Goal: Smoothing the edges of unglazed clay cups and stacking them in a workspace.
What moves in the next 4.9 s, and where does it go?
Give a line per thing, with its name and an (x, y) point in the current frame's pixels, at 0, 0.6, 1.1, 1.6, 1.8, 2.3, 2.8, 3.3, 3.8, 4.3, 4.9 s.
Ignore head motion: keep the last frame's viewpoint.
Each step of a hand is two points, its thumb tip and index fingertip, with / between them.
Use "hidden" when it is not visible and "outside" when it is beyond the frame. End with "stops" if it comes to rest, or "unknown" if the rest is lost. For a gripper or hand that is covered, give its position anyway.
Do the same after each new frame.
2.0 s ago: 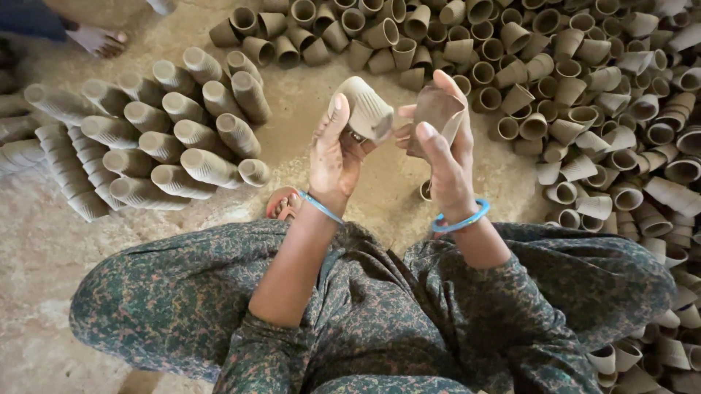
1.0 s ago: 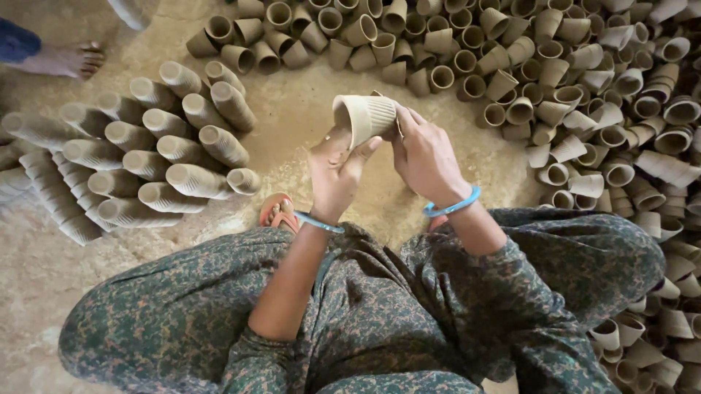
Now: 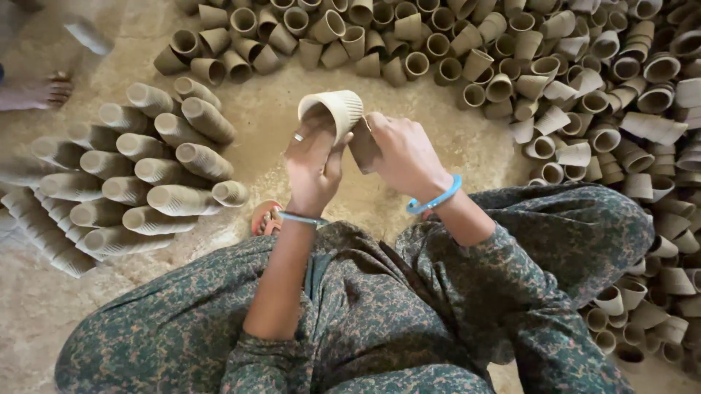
square sandpaper piece: (364, 148) (364, 150) (370, 106) (355, 112) (352, 100) (338, 85) (380, 150) (380, 130) (381, 111) (356, 134) (361, 107)
ribbed clay cup: (331, 115) (338, 116) (325, 110) (327, 114) (335, 118) (320, 114) (365, 144) (345, 130) (367, 133) (320, 96) (327, 122)
left hand: (346, 140)/(344, 130) (326, 132)/(329, 119) (308, 127)/(311, 118) (336, 131)/(334, 121) (337, 136)/(337, 124) (302, 124)/(306, 113) (371, 148)/(373, 135) (349, 138)/(351, 127) (355, 144)/(359, 141) (326, 120)/(322, 109) (311, 121)/(327, 111)
right hand: (374, 155)/(376, 137) (375, 140)/(362, 121) (388, 119)/(376, 87) (365, 157)/(366, 103) (373, 145)/(363, 91) (365, 126)/(364, 82) (381, 108)/(374, 72) (363, 136)/(353, 88) (423, 79)/(370, 61) (404, 97)/(360, 75) (329, 170)/(332, 102)

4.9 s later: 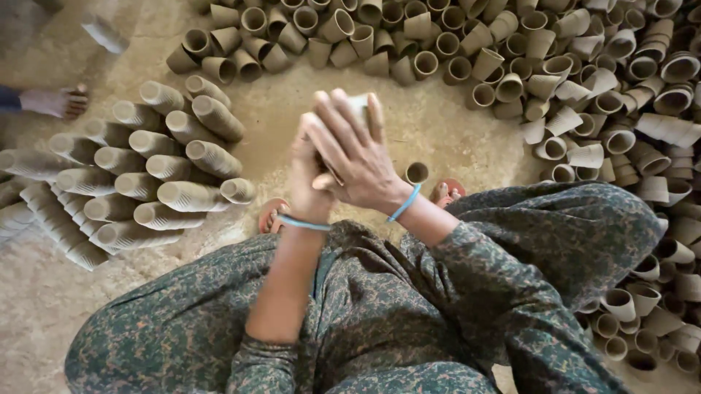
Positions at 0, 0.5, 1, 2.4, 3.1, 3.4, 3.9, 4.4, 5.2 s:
square sandpaper piece: (357, 109) (344, 117) (344, 114) (377, 185) (344, 189) (317, 192) (336, 188) (344, 175) (346, 159)
ribbed clay cup: (323, 125) (329, 145) (248, 167) (215, 193) stops
ribbed clay cup: (416, 173) hidden hidden hidden (295, 165) (304, 179) (311, 184) (318, 184) (326, 180)
left hand: (309, 123)/(326, 114) (338, 131)/(320, 117) (273, 167)/(243, 150) (275, 163)/(264, 153) (279, 136)/(301, 150) (314, 157)/(326, 151) (305, 153)/(310, 160) (319, 157)/(323, 159) (319, 160)/(325, 164)
right hand: (327, 174)/(328, 105) (371, 97)/(336, 77) (388, 84)/(352, 64) (373, 164)/(378, 172) (314, 190)/(307, 157) (314, 231)/(279, 197) (319, 150)/(312, 138) (332, 166)/(325, 144) (319, 136)/(315, 129)

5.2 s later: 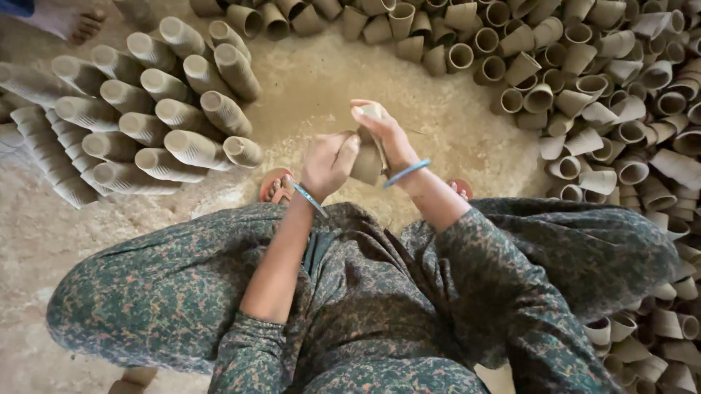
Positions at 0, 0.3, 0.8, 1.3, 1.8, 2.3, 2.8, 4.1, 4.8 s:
square sandpaper piece: (378, 142) (382, 147) (329, 135) (350, 159) (369, 148) (383, 134) (394, 129) (487, 305) (382, 232)
ribbed clay cup: (366, 160) (346, 153) (356, 152) (342, 166) (351, 161) (292, 130) (249, 145) (252, 155) (252, 155)
left hand: (353, 138)/(357, 144) (326, 126)/(343, 137) (344, 136)/(354, 128) (344, 135)/(350, 135) (344, 136)/(346, 150) (291, 126)/(288, 118) (241, 135)/(241, 124) (266, 123)/(267, 109) (361, 131)/(379, 133)
right hand: (356, 113)/(352, 105) (372, 110)/(372, 101) (328, 180)/(332, 126) (332, 172)/(328, 123) (355, 106)/(351, 102) (371, 96)/(374, 103) (383, 88)/(381, 85) (498, 281)/(495, 286) (375, 242)/(385, 174)

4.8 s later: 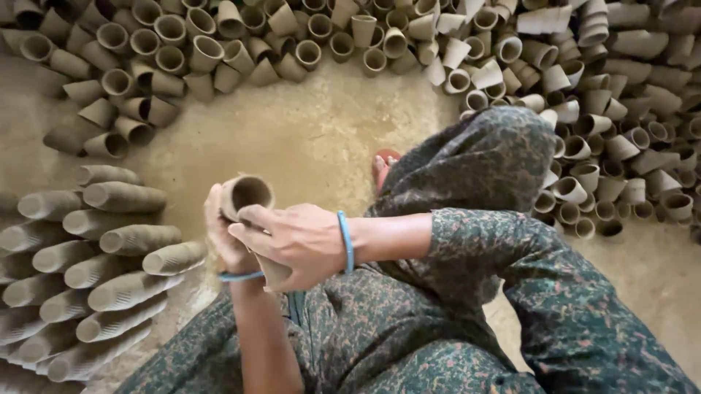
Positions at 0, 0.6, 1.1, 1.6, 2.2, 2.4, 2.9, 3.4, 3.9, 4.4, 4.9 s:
square sandpaper piece: (273, 270) (272, 239) (267, 215) (288, 213) (260, 176) (275, 166) (241, 232) (240, 177) (239, 203) (281, 202) (275, 181)
ribbed clay cup: (248, 198) (243, 219) (251, 209) (272, 214) (288, 205) (293, 202) (287, 204) (280, 205) (260, 200) (269, 209) (154, 239)
left hand: (209, 195)/(231, 181) (259, 213)/(253, 194) (252, 198)/(252, 195) (244, 190)/(253, 199) (252, 188)/(263, 194) (256, 191)/(272, 184) (247, 194)/(254, 180) (239, 194)/(256, 186) (228, 201)/(235, 192) (218, 201)/(234, 209) (142, 241)/(124, 239)
right hand: (274, 283)/(237, 224) (263, 262)/(218, 227) (254, 222)/(244, 170) (249, 189)/(245, 167) (237, 198)/(227, 153) (236, 153)/(240, 147) (234, 247)/(186, 180) (219, 193)/(216, 149) (232, 231)/(203, 177) (221, 184)/(240, 220) (235, 166)/(244, 170)

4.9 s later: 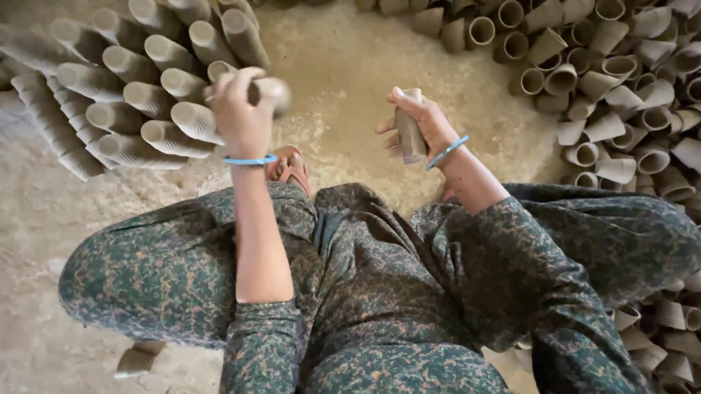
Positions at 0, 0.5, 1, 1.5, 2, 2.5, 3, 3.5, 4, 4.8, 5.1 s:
square sandpaper piece: (411, 129) (473, 93) (545, 127) (615, 161) (685, 194) (385, 181) (398, 158) (392, 139) (402, 154) (418, 139) (425, 132)
ribbed clay cup: (269, 95) (240, 122) (243, 123) stops
ribbed clay cup: hidden hidden hidden hidden hidden (376, 118) (379, 133) (371, 131) (387, 150) (398, 148) (371, 135)
left hand: (275, 91)/(264, 76) (244, 116)/(236, 99) (257, 90)/(250, 65) (275, 93)/(265, 77) (305, 79)/(301, 66) (352, 89)/(366, 95) (375, 114)/(387, 114) (363, 112)/(367, 119) (380, 115)/(380, 122) (375, 114)/(394, 127) (362, 111)/(379, 113)
right hand: (397, 90)/(389, 99) (459, 50)/(450, 40) (686, 181)/(674, 179) (492, 248)/(500, 232) (593, 209)/(613, 171) (366, 206)/(367, 145) (369, 170)/(380, 113) (370, 146)/(381, 101) (403, 108)/(388, 97) (404, 90)/(408, 104) (399, 135)/(428, 72)

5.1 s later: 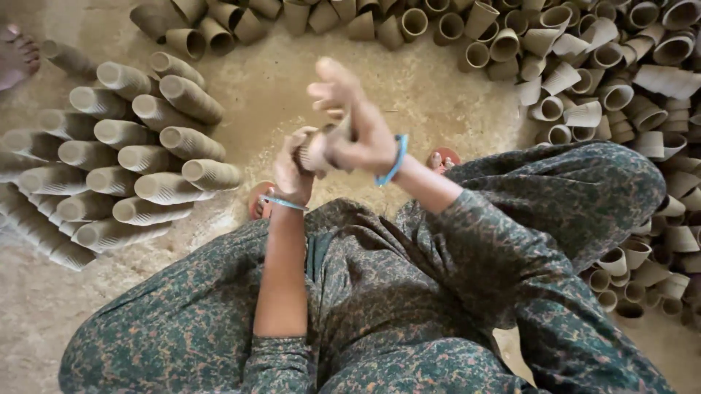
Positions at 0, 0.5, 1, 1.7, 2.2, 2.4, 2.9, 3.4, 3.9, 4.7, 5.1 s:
square sandpaper piece: (338, 137) (347, 124) (338, 112) (352, 116) (352, 112) (321, 138) (313, 157) (293, 183) hidden hidden hidden
ribbed clay cup: (313, 152) (343, 166) (339, 162) (333, 145) (301, 121) (303, 127) (299, 155) (296, 149) (322, 147) hidden hidden
left hand: (297, 133)/(315, 130) (324, 141)/(337, 132) (321, 139)/(334, 142) (304, 129)/(322, 118) (281, 131)/(284, 131) (298, 136)/(292, 125) (286, 133)/(275, 122) (279, 136)/(288, 130) (300, 136)/(308, 125) (290, 135)/(305, 136) (294, 133)/(298, 135)
right hand: (316, 146)/(320, 83) (325, 105)/(329, 88) (310, 126)/(327, 73) (335, 109)/(342, 105) (333, 110)/(337, 60) (302, 150)/(305, 88) (299, 139)/(301, 96) (281, 182)/(263, 140) (283, 191)/(267, 149) (291, 163)/(277, 119) (282, 190)/(260, 151)

